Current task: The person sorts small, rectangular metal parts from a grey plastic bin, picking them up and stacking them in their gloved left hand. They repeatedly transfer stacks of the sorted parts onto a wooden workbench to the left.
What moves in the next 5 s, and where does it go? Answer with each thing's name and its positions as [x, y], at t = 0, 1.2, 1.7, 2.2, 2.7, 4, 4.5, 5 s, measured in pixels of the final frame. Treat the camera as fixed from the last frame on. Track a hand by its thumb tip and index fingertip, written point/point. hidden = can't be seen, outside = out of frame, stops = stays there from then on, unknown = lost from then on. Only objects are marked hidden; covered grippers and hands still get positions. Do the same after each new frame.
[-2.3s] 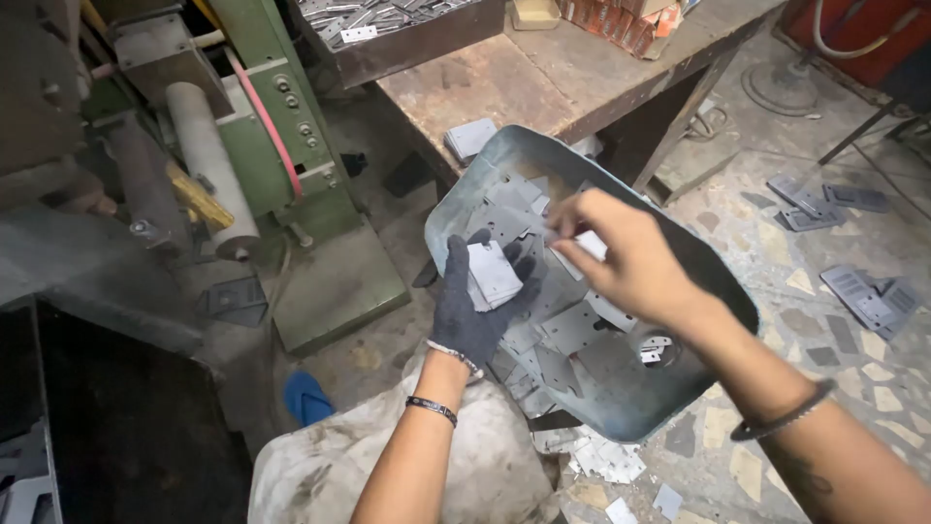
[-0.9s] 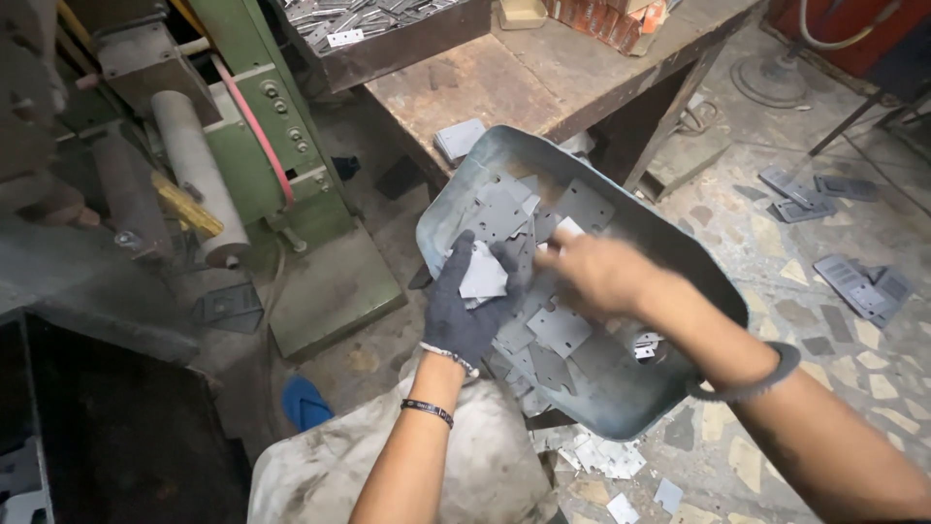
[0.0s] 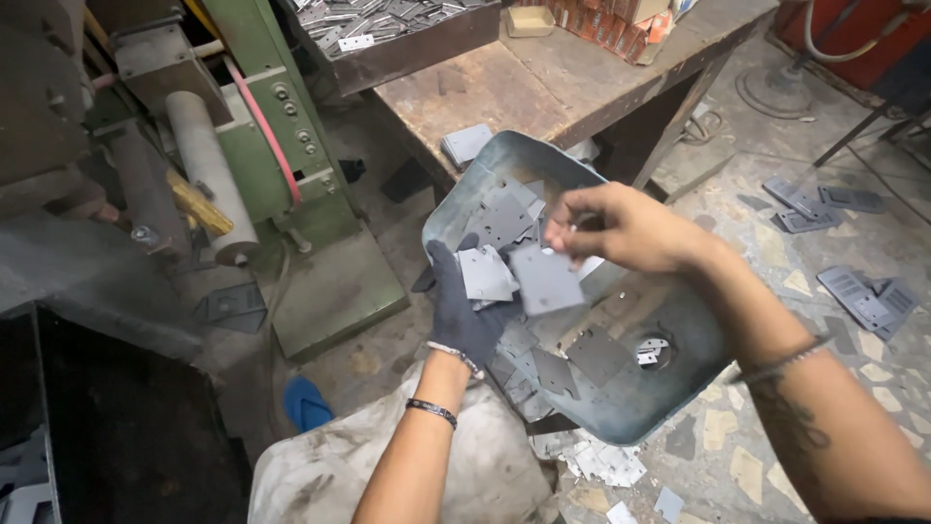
plain grey metal plate: hidden [557, 248] [677, 495] hidden hidden hidden hidden hidden
grey metal plate with holes: [598, 355] [598, 355] [598, 355] [597, 359] [510, 273] hidden hidden hidden
grey metal plate with holes: hidden hidden hidden hidden hidden [543, 232] [487, 271] hidden
left hand: [433, 244]/[482, 229] [465, 252]/[487, 242] [458, 249]/[474, 238] [451, 250]/[472, 245] [478, 257]/[498, 237] [466, 258]/[476, 239] [458, 256]/[495, 242] [451, 254]/[466, 240]
right hand: [559, 253]/[554, 250] [573, 248]/[582, 257] [634, 337]/[622, 344] [605, 348]/[584, 302] [540, 228]/[549, 206] [565, 221]/[564, 235] [521, 277]/[499, 266] [561, 310]/[550, 304]

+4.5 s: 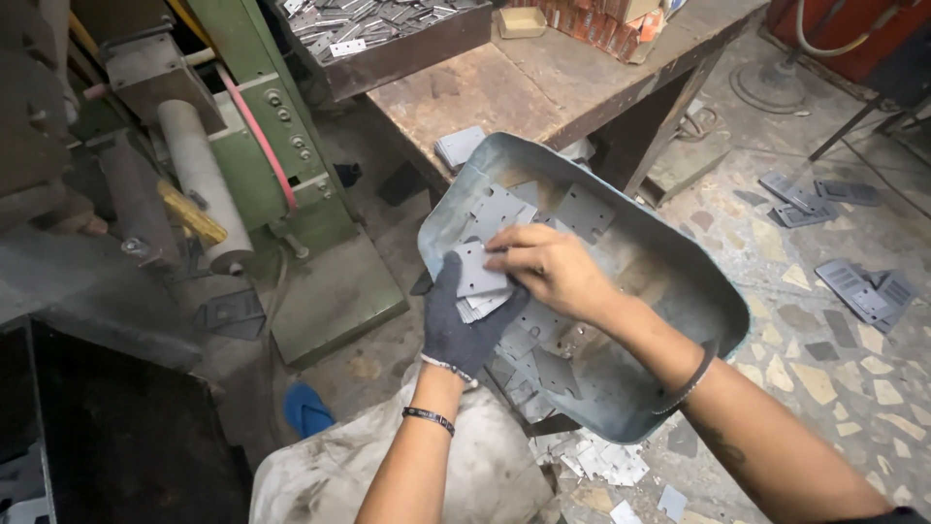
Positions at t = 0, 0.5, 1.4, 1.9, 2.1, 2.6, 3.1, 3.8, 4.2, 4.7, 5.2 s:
grey metal plate with holes: hidden hidden hidden hidden hidden hidden hidden [519, 259] [476, 271] hidden hidden
grey metal plate with holes: [556, 374] [556, 374] [556, 374] [556, 374] [556, 374] [556, 374] [556, 374] [556, 374] [556, 374] [558, 372] [552, 273]
left hand: [451, 256]/[488, 241] [444, 254]/[459, 239] [425, 259]/[446, 247] [427, 259]/[448, 247] [429, 260]/[449, 247] [445, 253]/[478, 244] [436, 256]/[446, 238] [462, 256]/[497, 239] [470, 272]/[469, 235] [445, 259]/[460, 245] [452, 254]/[472, 245]
right hand: [514, 275]/[491, 264] [555, 307]/[545, 301] [547, 355]/[517, 322] [537, 355]/[500, 316] [544, 356]/[505, 319] [532, 261]/[519, 250] [571, 347]/[522, 300] [517, 256]/[518, 239] [574, 344]/[561, 317] [561, 400]/[540, 343] [572, 264]/[550, 244]

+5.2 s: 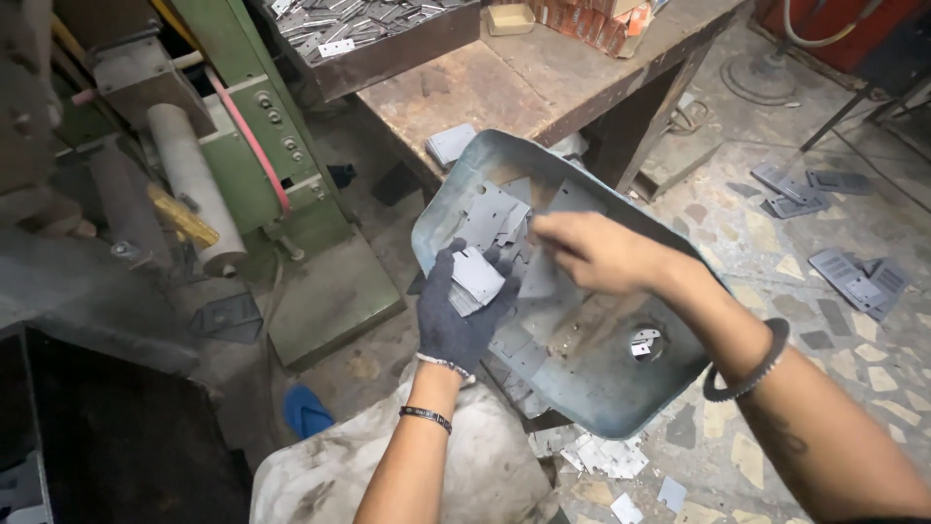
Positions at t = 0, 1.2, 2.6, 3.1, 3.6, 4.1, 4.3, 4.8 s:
stack of grey metal plates: [474, 279] [483, 277] [471, 267] [427, 93] [414, 103] [422, 115] [420, 115] [441, 115]
left hand: [442, 255]/[462, 245] [459, 258]/[497, 245] [439, 240]/[498, 229] [458, 235]/[498, 225] [468, 232]/[508, 219] [469, 231]/[516, 214] [473, 231]/[517, 215] [472, 235]/[509, 218]
right hand: [561, 261]/[538, 241] [479, 327]/[450, 222] [485, 311]/[460, 235] [437, 136]/[469, 89] [433, 149]/[453, 116] [437, 154]/[456, 133] [438, 154]/[452, 129] [417, 138]/[466, 79]

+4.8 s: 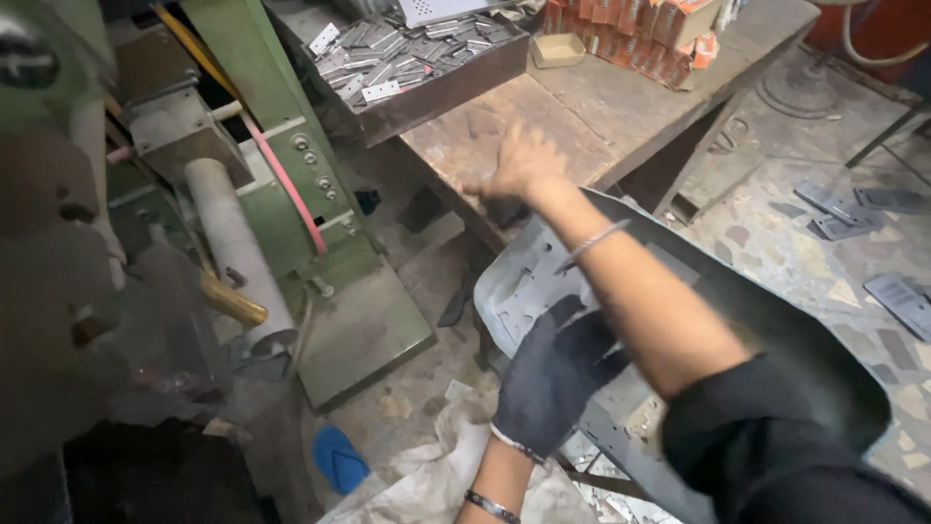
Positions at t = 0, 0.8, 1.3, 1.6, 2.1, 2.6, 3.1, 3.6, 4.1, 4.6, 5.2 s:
stack of grey metal plates: [513, 192] [574, 209] stops
stack of grey metal plates: hidden hidden [620, 278] [666, 280] [649, 297] [633, 291] [629, 287] [558, 334] [572, 347] [590, 358] [575, 353]
grey metal plate with holes: hidden hidden hidden hidden hidden hidden hidden hidden [631, 277] [590, 320] hidden
left hand: [542, 314]/[583, 294] [519, 292]/[543, 286] [520, 300]/[530, 287] [553, 297]/[556, 277] [628, 316]/[613, 287] [606, 321]/[583, 282] [596, 315]/[562, 277] [530, 310]/[532, 282] [538, 311]/[557, 304] [589, 343]/[578, 288] [568, 336]/[552, 293]
right hand: [470, 194]/[522, 131] [576, 330]/[558, 296] [640, 249]/[630, 247] [671, 247]/[656, 265] [665, 290]/[647, 258] [666, 282]/[648, 269] [651, 297]/[638, 278] [638, 397]/[603, 343] [649, 285]/[660, 278] [625, 323]/[623, 288] [631, 307]/[635, 296]

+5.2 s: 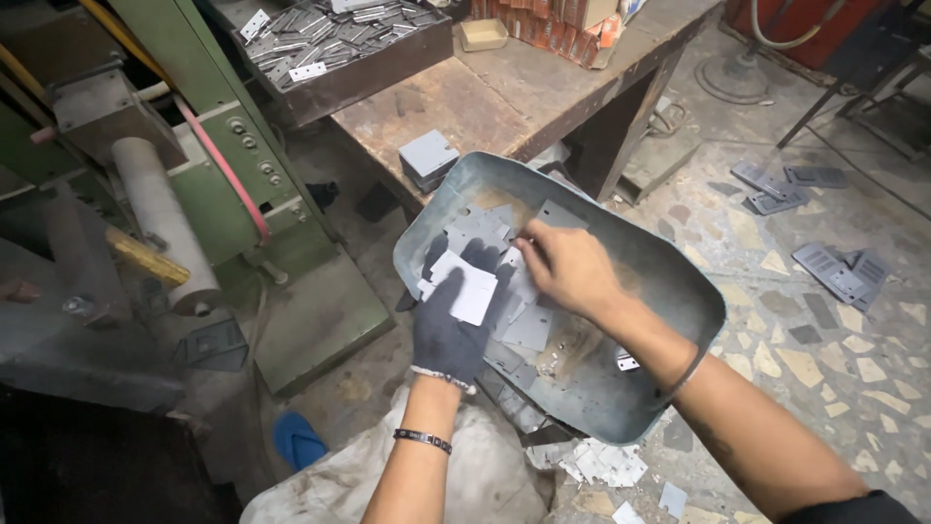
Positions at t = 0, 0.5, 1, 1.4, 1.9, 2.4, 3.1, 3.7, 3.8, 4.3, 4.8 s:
grey metal plate with holes: hidden hidden [518, 255] [498, 280] [492, 254] hidden hidden hidden hidden hidden hidden
grey metal plate with holes: hidden hidden hidden hidden hidden hidden hidden hidden [532, 274] [476, 282] hidden
left hand: [453, 271]/[444, 238] [413, 262]/[433, 250] [433, 259]/[448, 244] [451, 255]/[499, 247] [435, 253]/[482, 244] [431, 259]/[443, 247] [425, 264]/[435, 249] [427, 264]/[437, 246] [428, 263]/[438, 244] [469, 275]/[463, 242] [431, 261]/[439, 245]
right hand: [520, 249]/[526, 241] [512, 333]/[491, 286] [512, 300]/[499, 225] [489, 322]/[478, 252] [512, 247]/[512, 239] [530, 305]/[518, 243] [536, 316]/[520, 277] [530, 325]/[533, 314] [542, 290]/[547, 285] [538, 255]/[548, 240] [553, 314]/[549, 299]

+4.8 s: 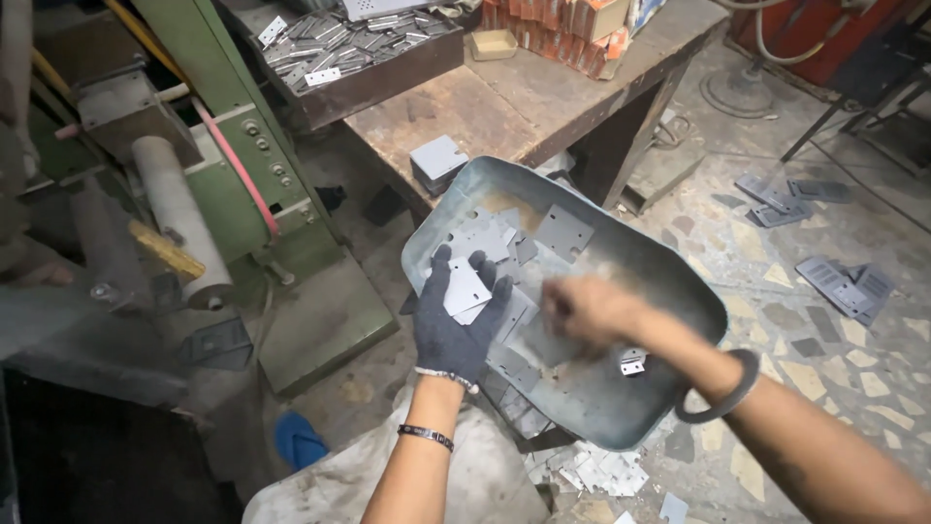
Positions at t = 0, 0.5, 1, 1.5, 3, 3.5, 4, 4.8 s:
grey metal plate with holes: hidden hidden [534, 259] [437, 270] hidden hidden hidden hidden
grey metal plate with holes: hidden hidden hidden hidden [551, 374] [509, 261] hidden hidden
plain grey metal plate: hidden hidden hidden hidden hidden [568, 260] [517, 296] hidden
left hand: [438, 264]/[446, 249] [434, 273]/[434, 248] [420, 269]/[432, 251] [445, 272]/[455, 248] [430, 274]/[435, 247] [430, 270]/[440, 245] [440, 267]/[457, 243] [428, 269]/[438, 255]
right hand: [558, 318]/[554, 304] [502, 303]/[507, 269] [541, 261]/[544, 255] [515, 242]/[513, 229] [555, 359]/[527, 349] [539, 263]/[536, 255] [514, 289]/[502, 288] [518, 329]/[497, 288]

